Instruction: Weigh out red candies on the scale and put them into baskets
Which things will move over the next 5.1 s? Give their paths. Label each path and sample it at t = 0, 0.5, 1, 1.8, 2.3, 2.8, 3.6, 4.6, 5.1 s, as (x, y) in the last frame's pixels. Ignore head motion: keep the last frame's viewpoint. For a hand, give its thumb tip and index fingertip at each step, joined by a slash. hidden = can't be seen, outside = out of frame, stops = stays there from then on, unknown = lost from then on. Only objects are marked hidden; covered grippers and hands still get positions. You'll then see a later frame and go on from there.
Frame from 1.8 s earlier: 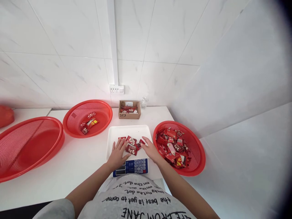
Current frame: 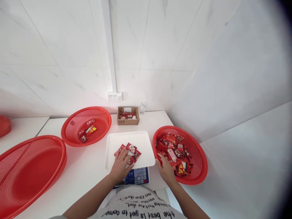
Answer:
red plastic basket: (86, 127) (86, 127) (86, 127) (84, 133) (57, 138) (17, 146) (3, 189) stops
red plastic basket: (28, 175) (28, 175) (28, 175) (28, 175) (28, 175) (28, 175) (83, 129) stops
bunch of red candy packets: (129, 157) (129, 152) (126, 151) (125, 156) (125, 156) (125, 156) (125, 156) (127, 155) (129, 156)
left hand: (132, 163)/(132, 156) (137, 158)/(136, 146) (136, 156)/(135, 145) (57, 157)/(65, 147) unknown

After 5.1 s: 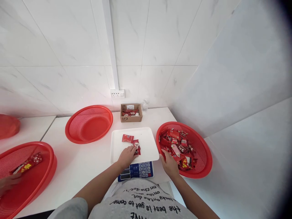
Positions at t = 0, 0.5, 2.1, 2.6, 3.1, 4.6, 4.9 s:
bunch of red candy packets: (133, 151) (105, 123) (97, 127) stops
bunch of red candy packets: (131, 141) (131, 141) (85, 131) (84, 131) (86, 133) stops
left hand: (137, 155)/(136, 150) (109, 124)/(106, 122) (88, 128)/(86, 128) (88, 130)/(82, 128) (121, 141)/(120, 141) (146, 154)/(143, 154) (143, 156)/(139, 156)
right hand: (161, 154)/(161, 150) (161, 154)/(161, 150) (160, 155)/(162, 150) (163, 151)/(162, 150) (161, 151)/(160, 147) (165, 143)/(167, 134) (168, 153)/(166, 146)

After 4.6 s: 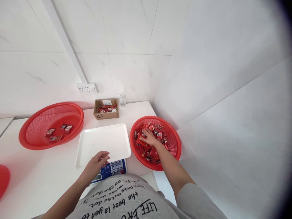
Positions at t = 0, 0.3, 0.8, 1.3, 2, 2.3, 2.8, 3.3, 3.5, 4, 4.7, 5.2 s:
long pink candy packet: hidden hidden hidden hidden (154, 138) (150, 136) (105, 152) (93, 147) (94, 146) (91, 142) (90, 143) (88, 144)
bunch of red and white candy packets: hidden hidden hidden hidden (158, 130) (156, 128) (112, 136) (106, 147) (107, 148) (105, 150) (104, 151) (101, 152)
small red candy packet with round logo: hidden hidden hidden hidden hidden hidden hidden (105, 133) (105, 133) (106, 133) (105, 140) (106, 139)
left hand: (110, 155)/(110, 154) (106, 158)/(106, 157) (109, 157)/(109, 156) (110, 157)/(110, 156) (110, 157)/(111, 156) (109, 158)/(110, 156) (105, 155)/(107, 154) (91, 155)/(92, 150) (91, 156)/(94, 149) (98, 163)/(103, 151) (97, 163)/(102, 150) (91, 163)/(97, 150)
right hand: (140, 138)/(143, 129) (141, 149)/(140, 141) (140, 140)/(144, 132) (143, 140)/(142, 135) (158, 128)/(160, 128) (157, 126)/(160, 126) (113, 134)/(117, 133) (108, 140)/(113, 137) (111, 142)/(115, 138) (109, 141)/(110, 133) (111, 139)/(111, 133) (104, 149)/(105, 140)

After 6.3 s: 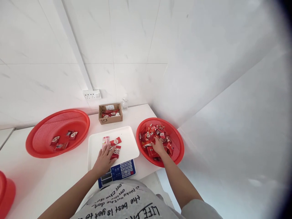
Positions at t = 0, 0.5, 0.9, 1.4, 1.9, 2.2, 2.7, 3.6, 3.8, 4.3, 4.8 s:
left hand: (115, 158)/(115, 148) (106, 166)/(105, 155) (111, 162)/(110, 151) (111, 165)/(110, 152) (111, 164)/(110, 152) (110, 164)/(109, 152) (110, 161)/(109, 150) (110, 163)/(109, 151) stops
right hand: (152, 142)/(154, 137) (152, 140)/(152, 137) (156, 147)/(154, 146) (152, 145)/(151, 140) (151, 140)/(150, 139) (148, 142)/(148, 139) (148, 143)/(148, 138) (148, 154)/(148, 142) (150, 152)/(148, 143) (157, 142)/(154, 140) (149, 145)/(146, 142)

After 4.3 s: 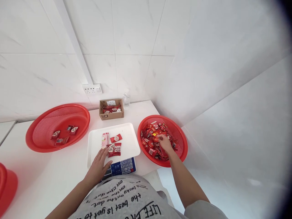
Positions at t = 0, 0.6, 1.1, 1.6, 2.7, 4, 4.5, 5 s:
red plastic basket: (58, 128) (58, 128) (58, 128) (58, 128) (58, 128) (38, 134) (3, 160) outside
orange-red candy packet: hidden hidden (160, 137) hidden (132, 150) (107, 141) stops
red candy packet with white label: hidden hidden hidden hidden (134, 156) (145, 144) stops
left hand: (110, 160)/(109, 148) (110, 160)/(109, 148) (110, 160)/(110, 148) (110, 160)/(109, 148) (118, 161)/(120, 151) (38, 157)/(25, 157) unknown
right hand: (159, 139)/(156, 137) (151, 142)/(148, 139) (157, 138)/(156, 135) unknown

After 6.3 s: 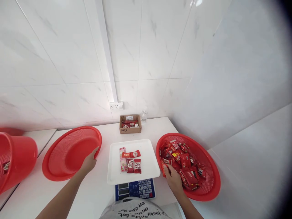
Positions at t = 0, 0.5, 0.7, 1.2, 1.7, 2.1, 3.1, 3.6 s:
long pink candy packet: (123, 159) (123, 159) (123, 159) (126, 151) (120, 150) (94, 143) (95, 152) (95, 152)
bunch of red and white candy packets: (134, 166) (134, 166) (134, 166) (136, 163) (136, 163) (136, 163) (130, 159) (107, 146)
orange-red candy packet: (127, 155) (127, 155) (127, 155) (131, 152) (131, 152) (131, 152) (130, 155) (108, 144)

